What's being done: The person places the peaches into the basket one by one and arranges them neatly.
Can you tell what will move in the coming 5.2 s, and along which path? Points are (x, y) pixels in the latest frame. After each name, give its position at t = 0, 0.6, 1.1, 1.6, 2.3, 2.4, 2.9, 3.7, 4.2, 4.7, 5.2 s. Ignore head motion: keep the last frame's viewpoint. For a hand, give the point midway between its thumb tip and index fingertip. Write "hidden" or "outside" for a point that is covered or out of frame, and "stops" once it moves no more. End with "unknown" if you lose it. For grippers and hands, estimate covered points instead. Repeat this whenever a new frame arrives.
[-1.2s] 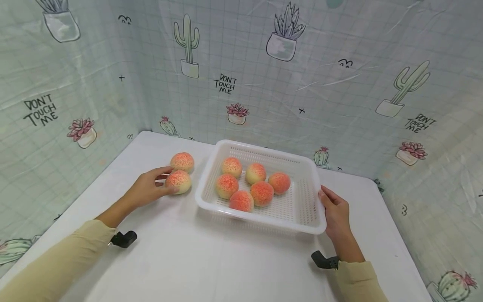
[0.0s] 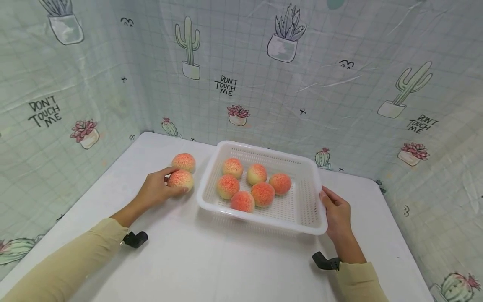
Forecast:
speckled pink-yellow peach: (180, 181) (182, 178) (186, 176) (189, 173) (201, 176) (204, 177) (222, 181) (242, 184) (255, 191) (266, 195) (271, 197)
left hand: (180, 179) (181, 175) (185, 174) (190, 173) (203, 177) (206, 178) (223, 181) (244, 185) (257, 193) (268, 198) (274, 201)

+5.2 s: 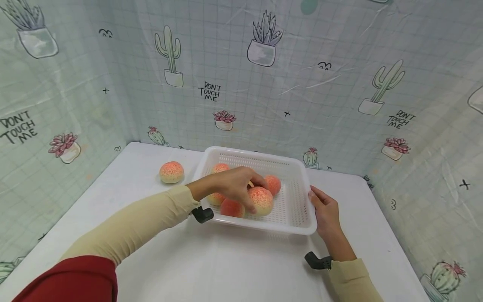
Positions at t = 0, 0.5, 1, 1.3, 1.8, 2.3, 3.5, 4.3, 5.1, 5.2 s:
speckled pink-yellow peach: (260, 200) (264, 205) (266, 208) (266, 209) (266, 210) stops
left hand: (261, 204) (265, 206) (267, 210) (265, 214) (267, 214) (266, 217) (214, 166) (170, 164) stops

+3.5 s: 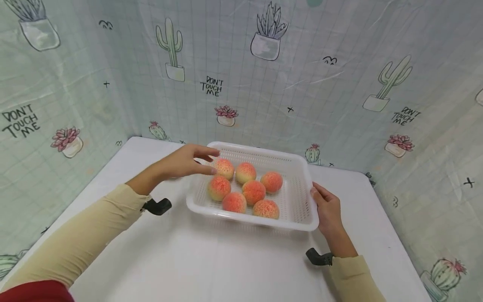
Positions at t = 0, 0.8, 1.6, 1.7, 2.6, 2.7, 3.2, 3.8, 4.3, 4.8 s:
speckled pink-yellow peach: hidden (173, 167) (171, 166) (170, 166) (167, 157) (167, 156) (171, 153) (184, 150) (198, 148) (217, 151)
left hand: (216, 163) (171, 160) (172, 163) (170, 163) (168, 154) (166, 153) (170, 149) (185, 146) (200, 145) (219, 149)

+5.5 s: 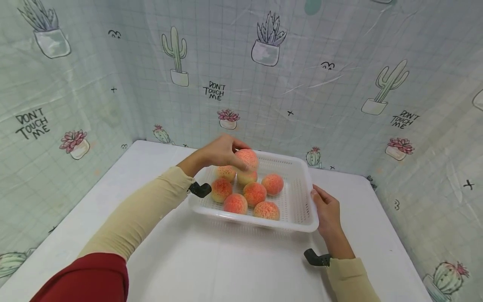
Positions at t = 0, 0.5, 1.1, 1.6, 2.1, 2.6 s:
speckled pink-yellow peach: (245, 161) (266, 173) (282, 184) (287, 192) (288, 197) (283, 200)
left hand: (249, 162) (270, 173) (286, 186) (290, 193) (288, 198) (282, 197)

